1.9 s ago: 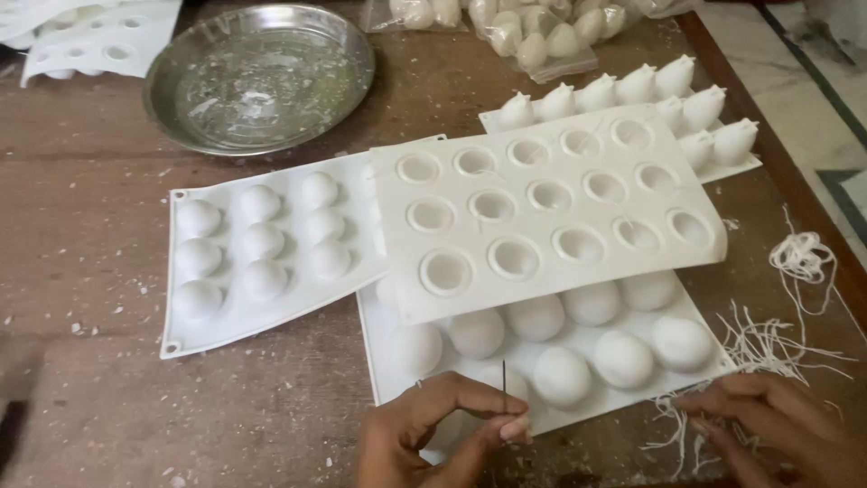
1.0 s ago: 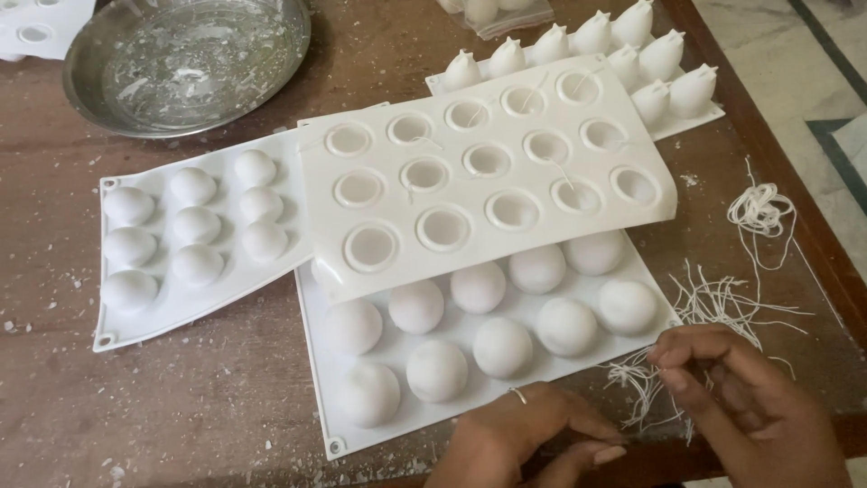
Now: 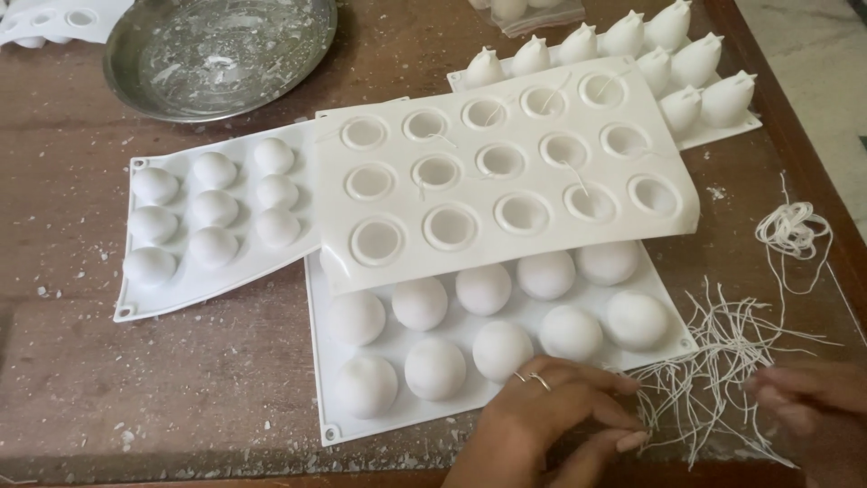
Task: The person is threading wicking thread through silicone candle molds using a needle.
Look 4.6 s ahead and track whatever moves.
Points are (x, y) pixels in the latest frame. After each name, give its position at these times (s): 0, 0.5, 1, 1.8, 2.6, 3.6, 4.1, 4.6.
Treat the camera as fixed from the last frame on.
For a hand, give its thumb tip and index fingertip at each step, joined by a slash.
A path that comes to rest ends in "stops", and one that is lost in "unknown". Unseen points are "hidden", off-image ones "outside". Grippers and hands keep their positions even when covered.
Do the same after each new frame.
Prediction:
long metal needle: (637, 425) (571, 381) (458, 391) (466, 350) hidden (487, 381) (496, 377) (477, 373)
short white wick thread: (633, 381) (622, 389) (556, 405) (510, 349) hidden (495, 377) (511, 379) (485, 369)
left hand: (631, 448)/(625, 433) (565, 411)/(566, 396) (444, 412)/(448, 377) (458, 374)/(464, 358) (467, 380)/(470, 366) (481, 392)/(477, 375) (487, 393)/(476, 378) (472, 395)/(461, 363)
right hand: (804, 399)/(794, 388) (639, 380)/(642, 366) (581, 377)/(576, 365) (521, 352)/(523, 339) (538, 362)/(539, 347) unknown

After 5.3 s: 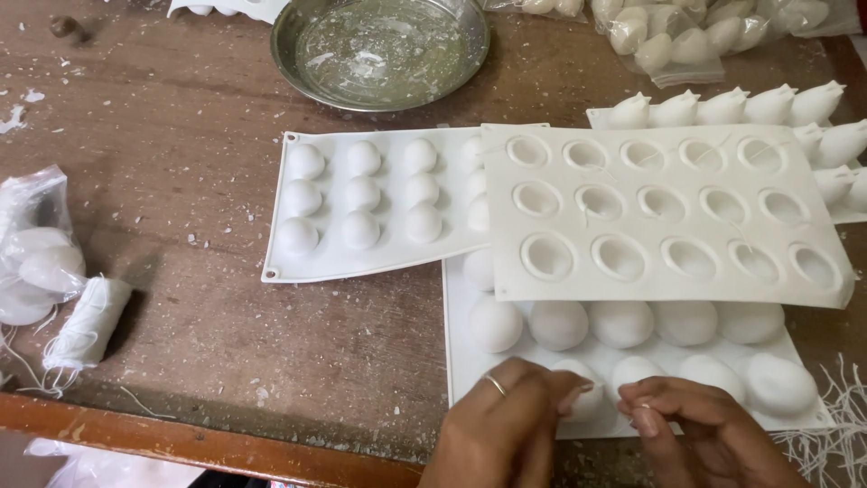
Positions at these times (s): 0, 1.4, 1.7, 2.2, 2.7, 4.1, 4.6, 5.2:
long metal needle: hidden hidden (578, 393) (608, 411) (608, 411) (603, 422) (574, 432) (585, 421)
short white wick thread: (642, 405) hidden (602, 404) (625, 410) (620, 410) (621, 417) (614, 417) (604, 416)
left hand: (551, 402)/(577, 386) (590, 412)/(580, 408) (575, 407)/(578, 402) (586, 428)/(613, 416) (592, 430)/(620, 418) (583, 445)/(595, 424) (572, 455)/(558, 438) (556, 456)/(564, 423)
right hand: (641, 414)/(640, 399) (608, 473)/(605, 452) (615, 419)/(612, 410) (627, 411)/(633, 400) (620, 412)/(622, 399) (611, 420)/(610, 401) (597, 433)/(610, 419) (630, 428)/(620, 388)

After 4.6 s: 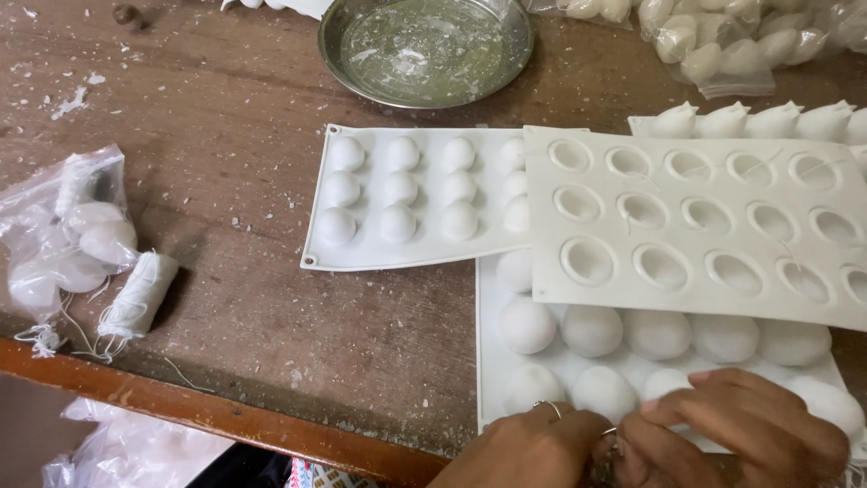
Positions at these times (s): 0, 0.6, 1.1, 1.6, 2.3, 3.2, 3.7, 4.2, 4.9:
long metal needle: (607, 432) (619, 422) (669, 381) (631, 382) (611, 364) (608, 332) (636, 248) (614, 269) hidden
short white wick thread: (648, 420) (639, 419) (802, 474) (738, 476) (614, 480) hidden hidden hidden hidden
left hand: (604, 454)/(589, 437) (589, 454)/(596, 422) (540, 361)/(589, 305) (629, 256)/(595, 277) (619, 244)/(590, 272) (593, 312)/(638, 273) (578, 344)/(599, 289) (528, 311)/(585, 269) (540, 321)/(574, 283)
right hand: (630, 435)/(644, 422) (662, 435)/(654, 393) (738, 434)/(714, 403) (641, 434)/(648, 418) (620, 425)/(621, 395) (610, 350)/(619, 324) (654, 281)/(651, 255) (629, 250)/(628, 233) (605, 296)/(610, 271)

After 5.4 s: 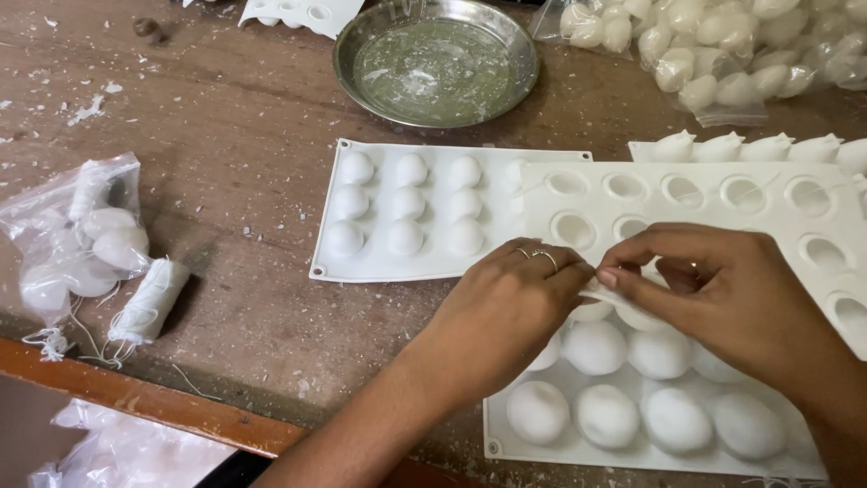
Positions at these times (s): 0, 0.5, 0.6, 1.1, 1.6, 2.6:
long metal needle: hidden hidden hidden hidden (712, 461) (696, 441)
white silicone mold with open oval cavities: (694, 241) (699, 249) (700, 249) (716, 251) stops
left hand: (570, 306)/(579, 276) (590, 305)/(589, 273) (589, 307)/(586, 276) (591, 395)/(611, 321) outside/(691, 471) (672, 477)/(677, 457)
right hand: (604, 291)/(610, 285) (604, 261)/(607, 264) (599, 262)/(603, 265) (797, 368)/(705, 330) outside/(798, 469) (812, 475)/(809, 473)

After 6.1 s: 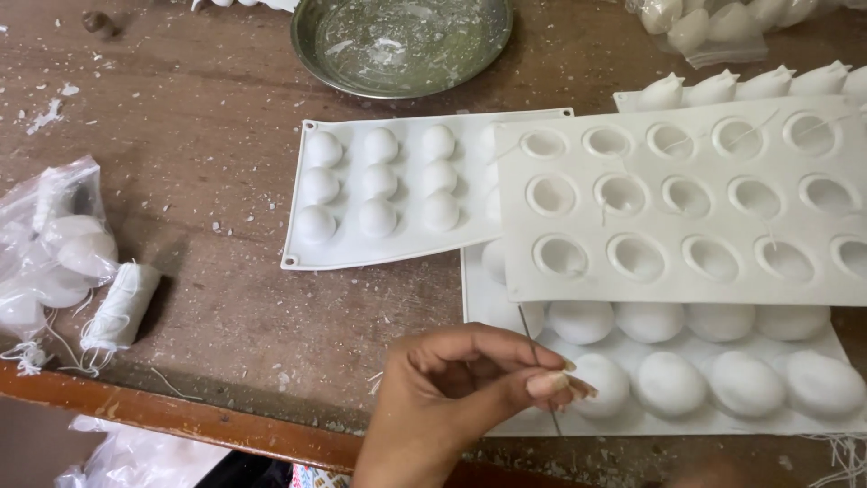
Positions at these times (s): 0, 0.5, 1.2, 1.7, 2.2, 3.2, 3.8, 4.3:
long metal needle: (539, 369) (590, 388) (602, 424) (573, 391) (547, 361) (610, 426) (615, 432) (613, 435)
short white wick thread: hidden (635, 423) (629, 426) (624, 429) (582, 457) (633, 459) (636, 468) (634, 468)
left hand: (543, 383)/(548, 368) (647, 470)/(616, 408) (614, 436)/(612, 429) (610, 416)/(612, 417) (558, 346)/(577, 388) (593, 438)/(617, 408) (594, 444)/(626, 411) (592, 445)/(625, 411)

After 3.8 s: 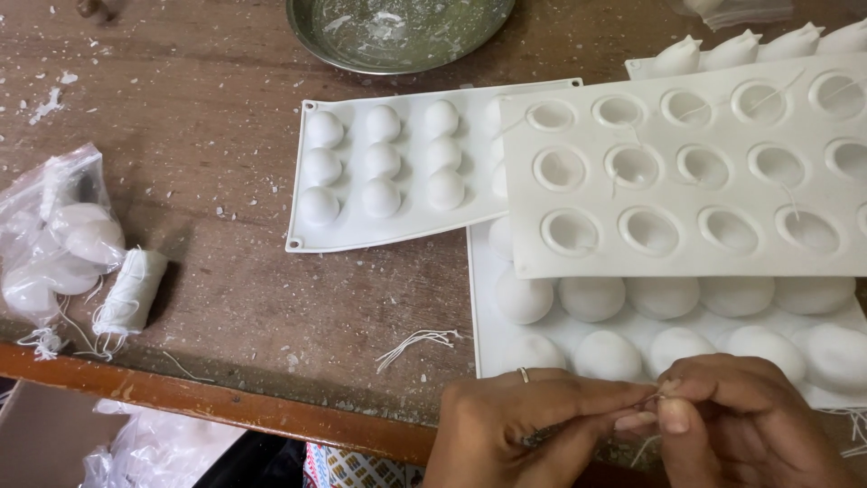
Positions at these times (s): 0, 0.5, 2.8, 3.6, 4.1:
long metal needle: (626, 405) (623, 409) hidden (822, 326) (633, 332)
white silicone mold with open oval cavities: (702, 167) (702, 167) (702, 167) (695, 170) (682, 163)
short white wick thread: (648, 442) (645, 442) (622, 424) (778, 386) (637, 410)
left hand: (604, 418)/(638, 384) (602, 418)/(637, 385) (603, 423)/(618, 380) (586, 267)/(609, 236) (638, 215)/(629, 208)

